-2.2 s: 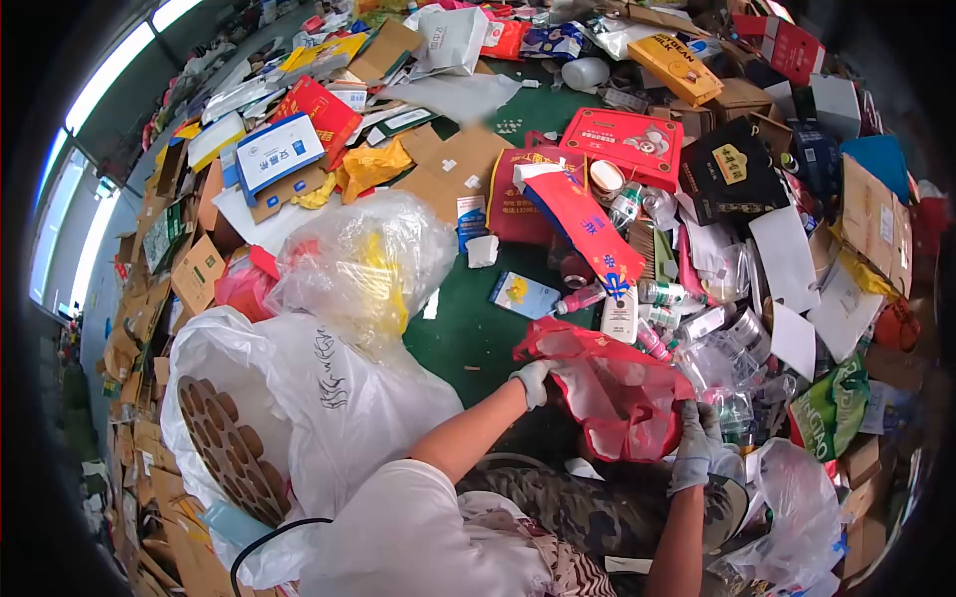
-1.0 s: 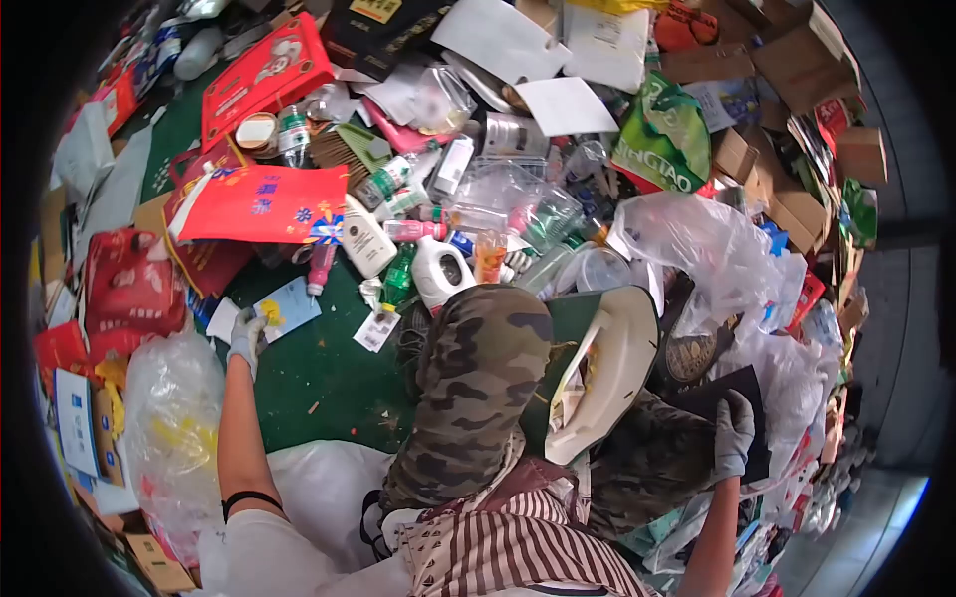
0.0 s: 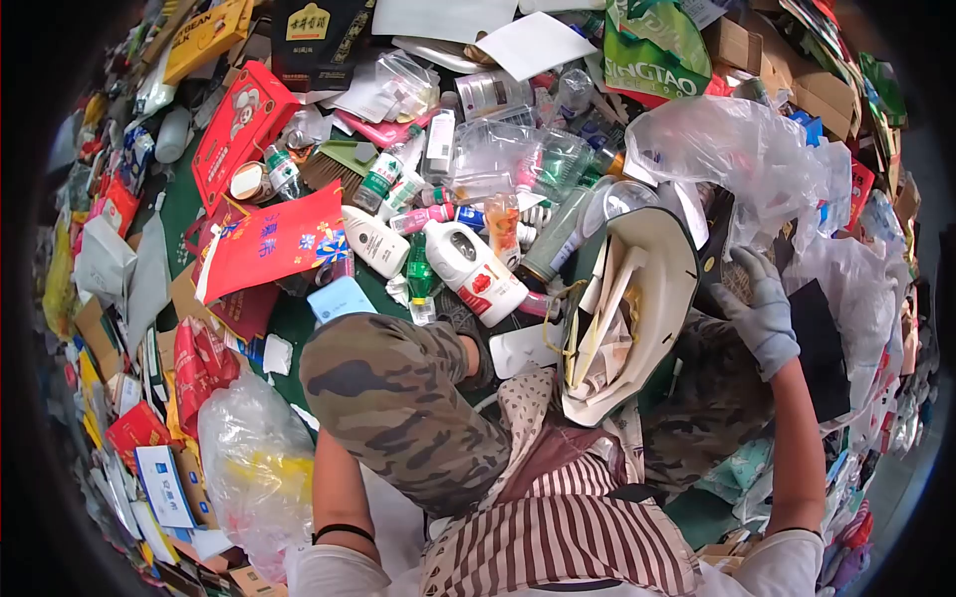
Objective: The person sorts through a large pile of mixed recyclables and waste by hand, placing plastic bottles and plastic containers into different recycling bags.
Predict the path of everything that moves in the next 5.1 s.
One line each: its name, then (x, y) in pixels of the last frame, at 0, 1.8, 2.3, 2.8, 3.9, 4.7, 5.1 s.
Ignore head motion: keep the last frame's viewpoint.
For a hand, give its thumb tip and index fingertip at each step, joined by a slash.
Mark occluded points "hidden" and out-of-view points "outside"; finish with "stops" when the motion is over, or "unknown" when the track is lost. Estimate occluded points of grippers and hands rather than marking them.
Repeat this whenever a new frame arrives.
small light blue packet: (341, 303) hidden hidden hidden (597, 297) stops
dark green paper gift bag: (627, 313) (627, 313) (627, 313) (627, 313) (618, 330) (611, 285) (606, 269)
red and blue paper gift bag: (273, 243) hidden (245, 262) stops
bundle of white papers and brown envelopes: (366, 93) (366, 93) (371, 86) (377, 80) (370, 159) (469, 3) (702, 291)

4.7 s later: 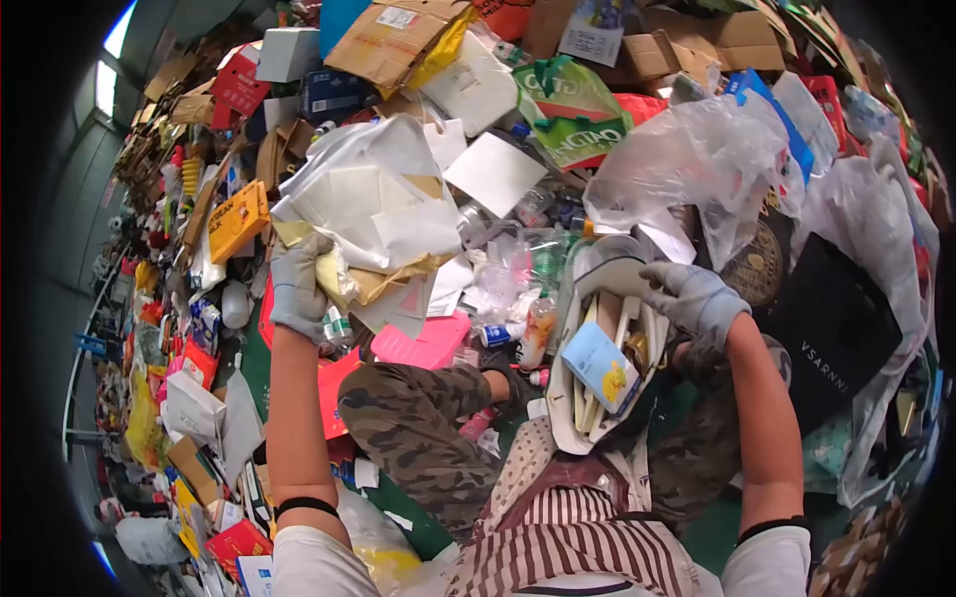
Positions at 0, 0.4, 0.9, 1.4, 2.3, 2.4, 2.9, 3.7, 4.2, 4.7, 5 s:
dark green paper gift bag: (605, 346) (593, 337) (594, 355) (594, 355) (605, 340) (602, 343) (607, 338) (626, 367) (637, 373) (642, 355) (651, 344)
bundle of white papers and brown envelopes: (366, 209) (652, 324) (671, 328) (661, 339) (621, 309) (606, 321) (625, 341) (632, 352) (637, 406) hidden hidden
white envelope with printed sheets: (448, 284) (448, 284) (448, 284) (448, 284) (448, 284) (448, 284) (430, 259) (355, 302) (670, 367) (657, 350) (671, 343)
left hand: (330, 242)/(320, 230) (618, 422)/(625, 397) (645, 458)/(650, 414) (622, 460)/(626, 418) (329, 279)/(345, 268) (371, 274)/(375, 284) (417, 275)/(401, 293) (308, 317)/(300, 298) (645, 336)/(639, 299) (563, 273)/(564, 254) (559, 280)/(566, 260)
right hand: (651, 296)/(649, 275) (714, 292)/(715, 275) (612, 381)/(619, 334) (694, 318)/(736, 291) (582, 309)/(600, 267) (580, 326)/(596, 273) (584, 346)/(598, 316) (656, 336)/(693, 306) (655, 337)/(670, 307) (624, 322)/(643, 299) (614, 316)/(629, 294)

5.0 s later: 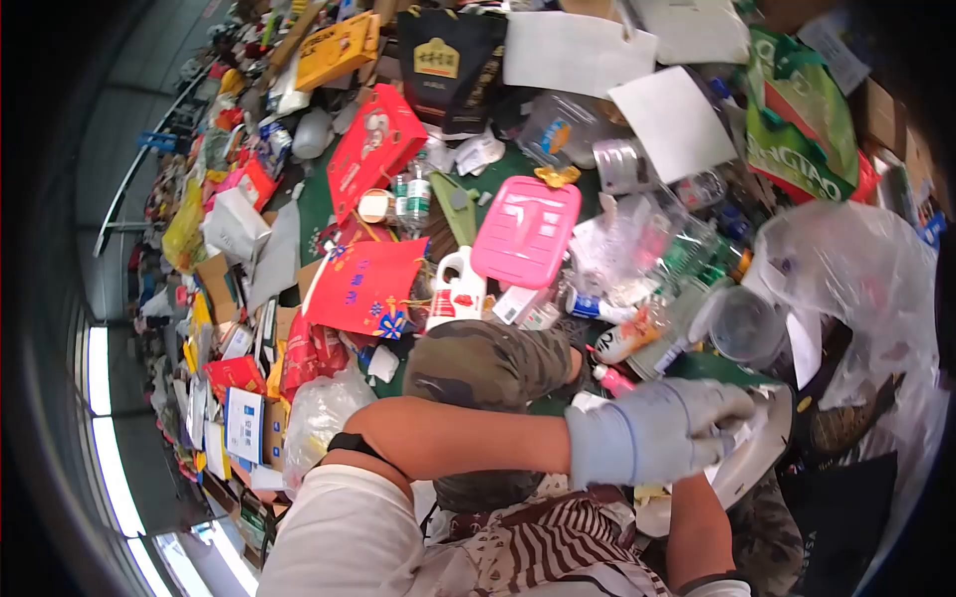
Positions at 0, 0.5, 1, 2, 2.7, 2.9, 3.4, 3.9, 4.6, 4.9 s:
dark green paper gift bag: (724, 433) (694, 436) (695, 467) (695, 467) (695, 467) (695, 467) (695, 467) (726, 399) (744, 365) (743, 413)
red and blue paper gift bag: (366, 287) (366, 287) (363, 282) (298, 229) (709, 183) (748, 169) (351, 111) (373, 167) stops
white envelope with printed sheets: (739, 448) (711, 451) (719, 435) stops
square white foam sheet: (672, 122) (672, 122) (672, 122) (672, 122) (672, 122) (672, 122) (672, 122) (674, 119) (576, 40) (578, 6)
long notched white foam sheet: (577, 54) (577, 54) (577, 54) (577, 54) (577, 54) (577, 54) (577, 54) (577, 54) (632, 61) (638, 48)
left hand: (719, 449)/(741, 409) (467, 269)/(463, 215) (370, 320)/(363, 302) (248, 270)/(254, 269) (663, 235)/(662, 243) (742, 208)/(737, 209) (350, 158)/(383, 158) (664, 118)/(618, 124) (573, 60)/(565, 72) (578, 27)/(561, 25)
right hand: (715, 385)/(743, 374) (727, 406)/(750, 386) (763, 546)/(795, 528) (807, 521)/(826, 503) (725, 409)/(836, 332) (759, 380)/(850, 312) (765, 420)/(836, 369) (724, 413)/(770, 355) (746, 379)/(772, 329) (773, 399)/(799, 352)

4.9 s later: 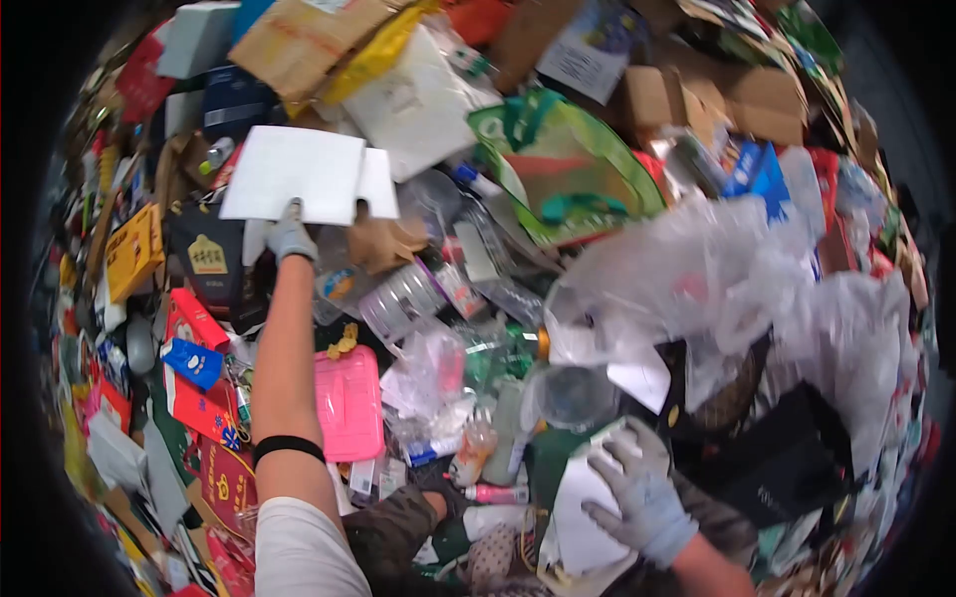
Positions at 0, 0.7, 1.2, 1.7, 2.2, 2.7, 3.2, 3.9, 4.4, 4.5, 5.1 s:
dark green paper gift bag: (586, 504) (649, 490) (649, 490) (649, 490) (649, 490) (618, 546) (635, 581) outside hidden hidden hidden
white envelope with printed sheets: (595, 507) hidden hidden hidden hidden (599, 526) (622, 546) (663, 578) hidden hidden hidden
square white foam sheet: (294, 175) (640, 575) (647, 544) (698, 568) (641, 543) outside (672, 540) outside outside outside outside
long notched white foam sheet: (366, 187) outside (587, 583) (632, 594) (616, 572) outside (615, 593) outside outside outside outside
left hand: (298, 201)/(285, 203) (592, 562)/(590, 540) (617, 529)/(600, 500) (681, 543)/(689, 495) (620, 543)/(614, 495) outside (630, 567)/(621, 527) outside outside outside outside
right hand: (593, 502)/(600, 455) (700, 463)/(708, 429) (621, 547)/(637, 515) outside (635, 573)/(648, 538) (596, 535)/(651, 501) (712, 534)/(717, 506) (664, 566)/(717, 535) outside outside outside/(556, 563)

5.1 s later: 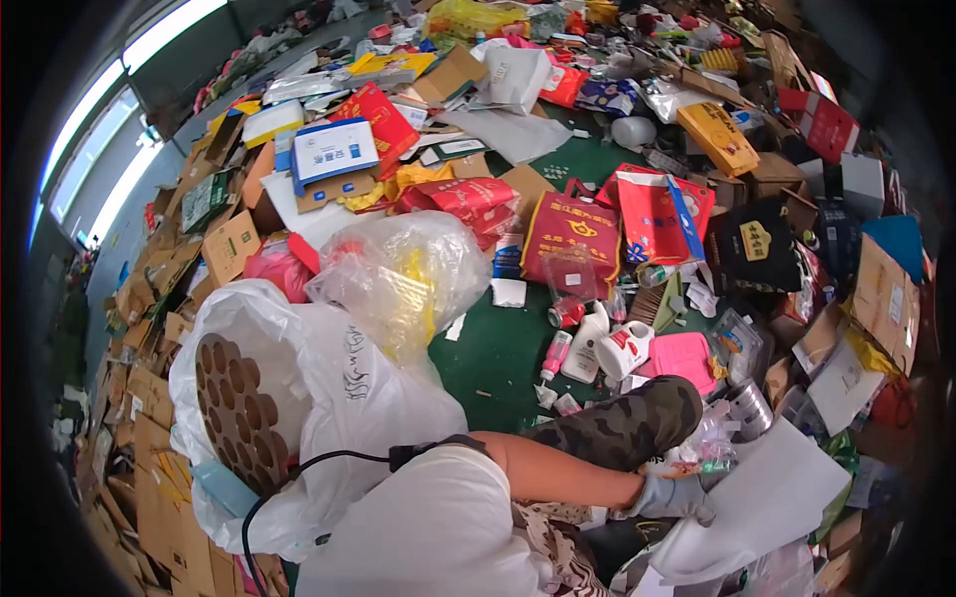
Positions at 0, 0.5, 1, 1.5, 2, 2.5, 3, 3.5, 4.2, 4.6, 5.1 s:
dark green paper gift bag: (635, 545) (635, 545) (635, 545) (635, 545) (635, 545) (635, 545) (635, 545) (635, 545) (635, 545) (659, 564) (651, 572)
square white foam sheet: (754, 500) (821, 380) (793, 506) (828, 472) (748, 260) (645, 383) (660, 384) (627, 408) (612, 314) hidden hidden
long notched white foam sheet: (702, 552) (791, 453) (766, 537) (782, 509) (762, 371) (626, 478) (646, 484) (590, 456) (604, 335) hidden hidden
clear plastic bag of yellow and red wrappers: (400, 279) (400, 279) (414, 282) (584, 266) (586, 345) (546, 337) (537, 346) (576, 324) (536, 292) (443, 230) (475, 241)
left hand: (708, 523)/(746, 489) (675, 350)/(698, 315) (368, 309)/(384, 272) (550, 144)/(550, 134) (570, 262)/(577, 246) (563, 253)/(576, 242) (566, 225)/(581, 228) (633, 367)/(652, 355) (549, 200)/(573, 175) (358, 84)/(358, 82) (501, 164)/(485, 136)
right hand: (711, 562)/(722, 544) (803, 496)/(815, 470) (760, 558)/(760, 544) (775, 546)/(783, 529) (708, 397)/(733, 378) (684, 479)/(693, 453) (707, 469)/(713, 452) (665, 419)/(666, 409) (577, 334)/(573, 331) (747, 541)/(744, 538) (716, 567)/(719, 563)

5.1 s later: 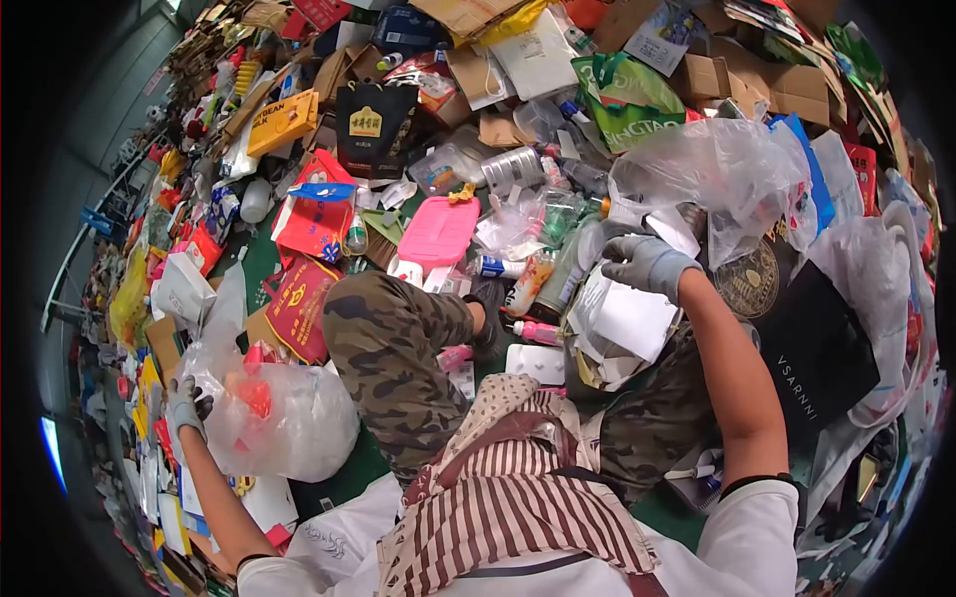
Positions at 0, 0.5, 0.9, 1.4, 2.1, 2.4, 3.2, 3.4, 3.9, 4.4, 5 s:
dark green paper gift bag: (615, 331) (578, 300) (550, 261) (568, 275) (547, 283) stops
white detergent jug with red label: (406, 273) (406, 273) (393, 282) (366, 276) stops
clear plastic bag of yellow and red wrappers: (272, 400) (257, 381) stops
pink plastic lid: (439, 231) (439, 231) (439, 231) (437, 226) (390, 259) (388, 245) (408, 220) stops
clear plastic clamshell container: (511, 227) (511, 227) (511, 227) (511, 227) (497, 227) (464, 300) (460, 297) (472, 299) (470, 291) (468, 285) (412, 293)
clear ribbed plastic container: (557, 219) (557, 219) (557, 219) (557, 219) (557, 219) (557, 219) (538, 222) (544, 228) (485, 258) (466, 273) (415, 298)
left hand: (187, 378)/(172, 378) (394, 310)/(384, 291) (445, 300)/(426, 282) (419, 235)/(392, 237) (394, 276)/(382, 276) (382, 253)/(386, 255) (455, 295)/(431, 275) (452, 295)/(436, 290) (445, 276)/(443, 276) (442, 258)/(442, 262) (383, 293)/(384, 291)
right hand: (604, 270)/(611, 259) (574, 301)/(570, 281) (549, 301)/(542, 285) (562, 306)/(556, 295) (484, 242)/(485, 216) (472, 272)/(459, 265) (520, 205)/(524, 176) (522, 217)/(538, 189) (467, 220)/(477, 214) (453, 255)/(466, 247) (445, 265)/(458, 231)

